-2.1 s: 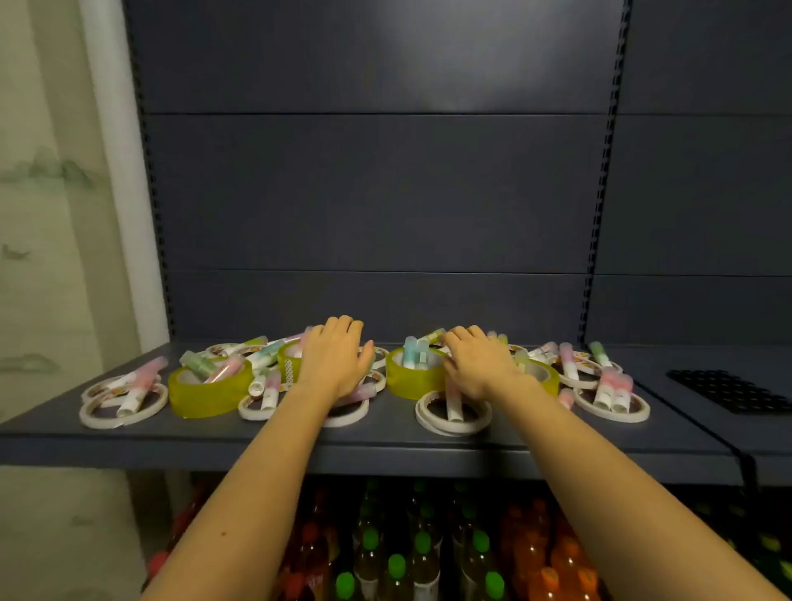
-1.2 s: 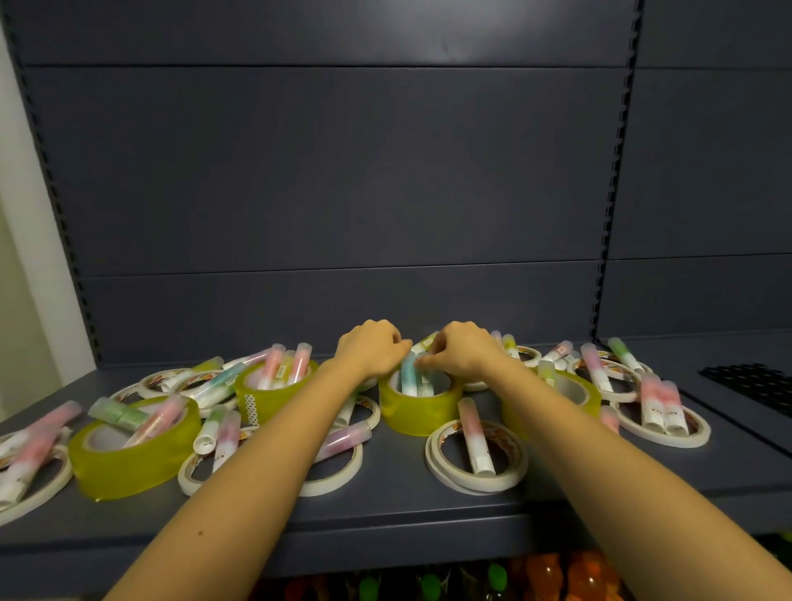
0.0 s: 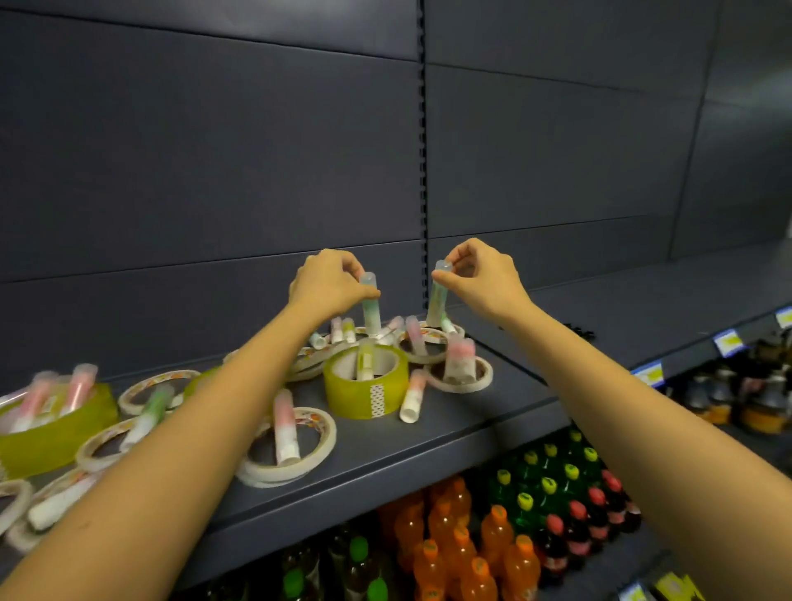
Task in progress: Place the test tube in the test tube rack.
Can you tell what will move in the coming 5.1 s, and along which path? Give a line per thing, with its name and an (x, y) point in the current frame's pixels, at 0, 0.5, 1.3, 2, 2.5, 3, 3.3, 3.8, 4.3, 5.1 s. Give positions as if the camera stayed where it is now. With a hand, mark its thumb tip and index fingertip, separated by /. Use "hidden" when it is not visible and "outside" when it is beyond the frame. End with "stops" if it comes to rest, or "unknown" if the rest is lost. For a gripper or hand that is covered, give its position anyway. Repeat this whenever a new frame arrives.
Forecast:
teal-capped tube: (370, 304) (519, 293) (513, 297) (516, 296) (510, 302) stops
teal-capped tube: (438, 294) (575, 286) (532, 288) (520, 290) (519, 296) (520, 299) (516, 305) stops
pink-capped tube: (454, 359) (454, 359) (454, 359) (454, 359) (454, 359) (454, 359) (454, 359) (454, 359) (454, 359) (443, 348)
lilac-capped tube: (416, 335) hidden hidden hidden hidden hidden hidden hidden (413, 346) (497, 279)
left hand: (378, 291)/(365, 285) (512, 282)/(508, 273) (515, 287)/(506, 279) (521, 286)/(510, 277) (519, 290)/(503, 284) (512, 281)/(499, 275) (510, 282)/(496, 267) (444, 298)/(432, 301) (392, 316)/(386, 322) (460, 311)/(442, 325)
right hand: (432, 267)/(446, 262) (571, 264)/(578, 258) (529, 272)/(532, 265) (519, 276)/(520, 267) (518, 280)/(520, 271) (523, 282)/(523, 275) (519, 274)/(513, 275) (510, 262)/(500, 264) (397, 320)/(404, 297) (491, 259)/(491, 250)

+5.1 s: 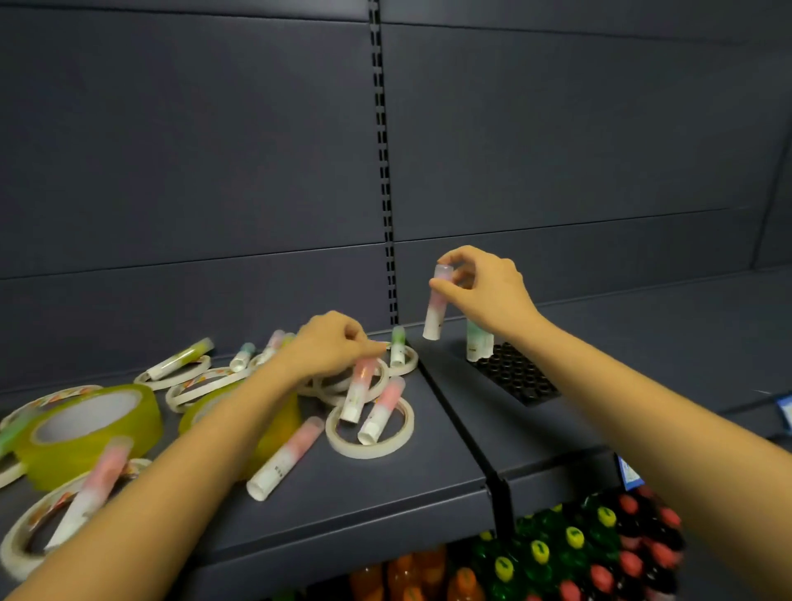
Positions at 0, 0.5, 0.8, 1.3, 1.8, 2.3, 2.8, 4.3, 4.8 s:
pink-capped tube: (358, 389) (462, 326) (515, 317) (508, 323) (500, 322) stops
lilac-capped tube: (437, 302) (520, 285) (544, 296) (526, 305) (515, 313) (511, 320) stops
pink-capped tube: (285, 459) (285, 459) (285, 459) (285, 459) (285, 459) (285, 459) (285, 459) (373, 360) (532, 333)
pink-capped tube: (381, 411) (381, 411) (381, 411) (381, 411) (381, 411) (381, 411) (381, 411) (491, 321) (575, 303)
left hand: (387, 342)/(365, 358) (478, 290)/(462, 298) (528, 295)/(515, 293) (523, 297)/(504, 296) (511, 288)/(485, 293) (487, 285)/(465, 279) (359, 323)/(342, 332) (386, 329)/(371, 333) (526, 314)/(514, 313)
right hand: (431, 276)/(438, 262) (519, 262)/(520, 250) (545, 276)/(543, 264) (527, 287)/(523, 276) (516, 297)/(513, 278) (513, 286)/(502, 290) (437, 322)/(427, 323) (489, 285)/(493, 281) (571, 286)/(568, 274)

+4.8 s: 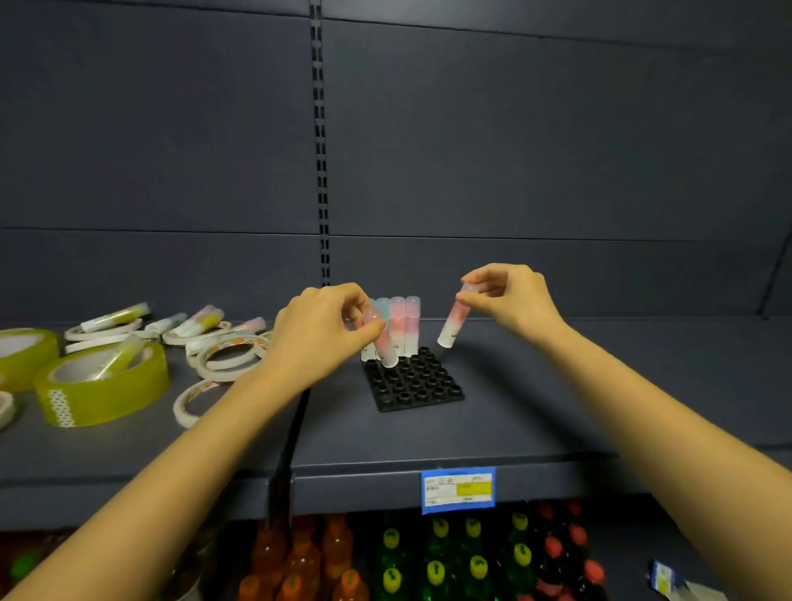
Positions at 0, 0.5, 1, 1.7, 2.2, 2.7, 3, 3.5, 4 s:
pink-capped tube: (457, 316) (431, 322) stops
yellow-capped tube: (116, 358) (116, 358) (116, 358) (116, 358) (116, 358) (116, 358) (116, 358) (122, 349) (111, 324)
left hand: (380, 318)/(371, 315) (367, 315)/(357, 312) (373, 310)/(362, 301) (377, 311)/(365, 298) (293, 312)/(283, 293) (51, 303)/(60, 306) outside outside outside
right hand: (457, 297)/(461, 285) (426, 302)/(424, 290) (424, 296)/(424, 297) (414, 289)/(406, 268) (360, 284)/(347, 263) (178, 309)/(180, 310) (96, 326)/(138, 330) (87, 324)/(127, 300) (89, 294)/(109, 282)

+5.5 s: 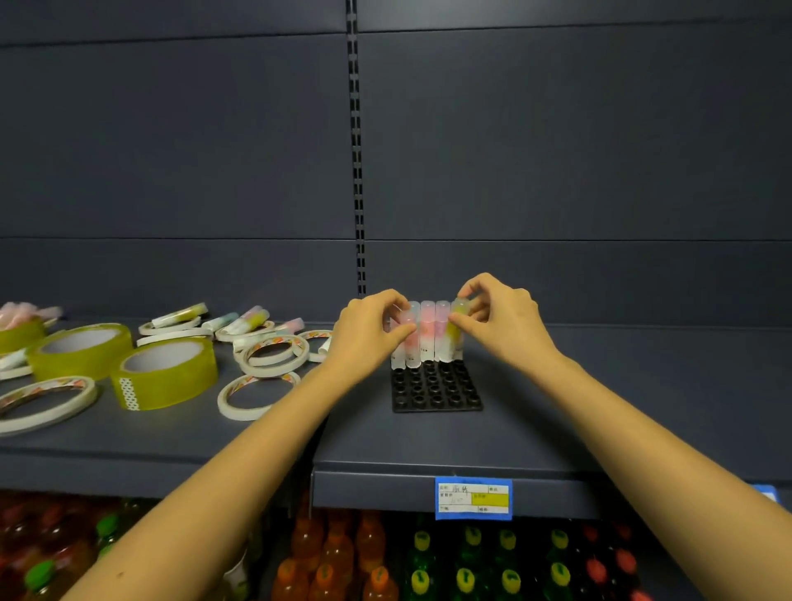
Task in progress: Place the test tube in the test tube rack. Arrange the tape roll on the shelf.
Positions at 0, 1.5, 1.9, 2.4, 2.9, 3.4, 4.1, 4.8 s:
yellow-capped tube: (454, 328) hidden (430, 333) stops
wide yellow tape roll: (165, 372) (165, 372) (165, 372) (165, 373) (196, 365) (347, 354) (681, 388) (720, 394)
thin white tape roll: (273, 354) (273, 354) (273, 354) (273, 339) (294, 334) (460, 346) outside outside
left hand: (416, 322)/(408, 309) (206, 311)/(202, 314) (121, 320)/(121, 322) (154, 349)/(115, 363) (168, 334)/(164, 345) (317, 322)/(299, 348) (637, 355)/(604, 377) (689, 355)/(662, 372)
right hand: (452, 315)/(460, 301) (311, 302)/(318, 295) (289, 333)/(312, 324) (302, 319)/(322, 310) (329, 308)/(350, 307) (508, 327)/(523, 325) outside outside

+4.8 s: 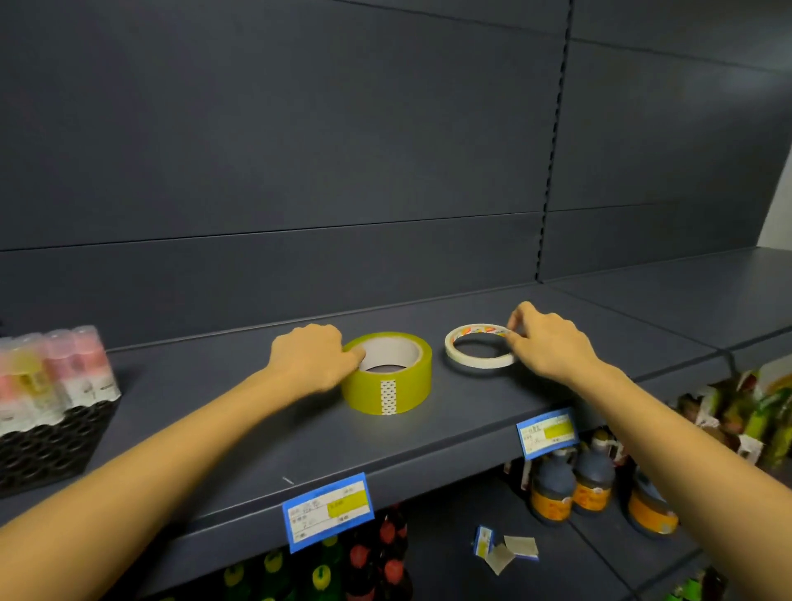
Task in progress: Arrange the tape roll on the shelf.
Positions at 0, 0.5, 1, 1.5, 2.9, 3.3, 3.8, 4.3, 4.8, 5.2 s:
thin white tape roll: (481, 346) (468, 358) (468, 358) (468, 358) (468, 358) (468, 358) (468, 358) (468, 358) (468, 358) hidden
pale blue-capped tube: hidden hidden hidden hidden outside outside outside (63, 365) (99, 371) (98, 366)
pink-capped tube: outside outside outside outside outside outside outside outside (28, 388) (48, 380)
left hand: (360, 339)/(330, 363) (302, 315)/(277, 316) outside unknown
right hand: (503, 324)/(511, 325) (399, 296)/(396, 289) (44, 453)/(24, 424) outside outside outside outside (27, 353)/(48, 323) (76, 362)/(80, 338) (69, 353)/(84, 321)

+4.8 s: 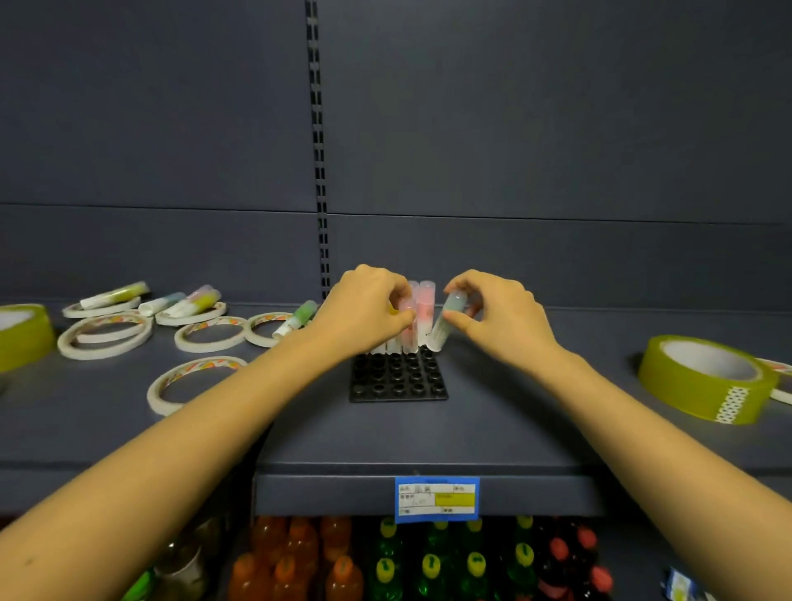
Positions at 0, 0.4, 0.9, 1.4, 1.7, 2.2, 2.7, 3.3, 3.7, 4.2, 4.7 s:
pale blue-capped tube: (447, 320) (442, 315) (429, 324) (429, 319) (430, 316) (430, 316) (430, 316) hidden hidden hidden hidden
green-capped tube: (295, 321) (295, 321) (295, 321) (295, 321) (295, 321) (292, 330) (284, 311) (318, 285) (354, 318) (355, 326) (367, 341)
thin white tape roll: (212, 333) (212, 333) (212, 333) (212, 333) (212, 333) (212, 333) (218, 334) (212, 285) (257, 291) (283, 310) (417, 304)
left hand: (411, 303)/(407, 301) (423, 285)/(405, 286) (389, 275)/(387, 250) (195, 277)/(186, 300) (145, 299)/(141, 316) (133, 305)/(126, 317) (192, 324)/(197, 285) (193, 272)/(162, 280) (235, 279)/(199, 297) (254, 296)/(219, 330) (386, 289)/(350, 310)
right hand: (445, 310)/(446, 291) (439, 301)/(446, 277) (418, 288)/(425, 285) (324, 268)/(317, 260) (278, 286)/(290, 278) (293, 308)/(309, 302) (274, 312)/(308, 299) (312, 253)/(337, 244) (349, 301)/(367, 281) (346, 292)/(356, 284) (495, 308)/(487, 292)

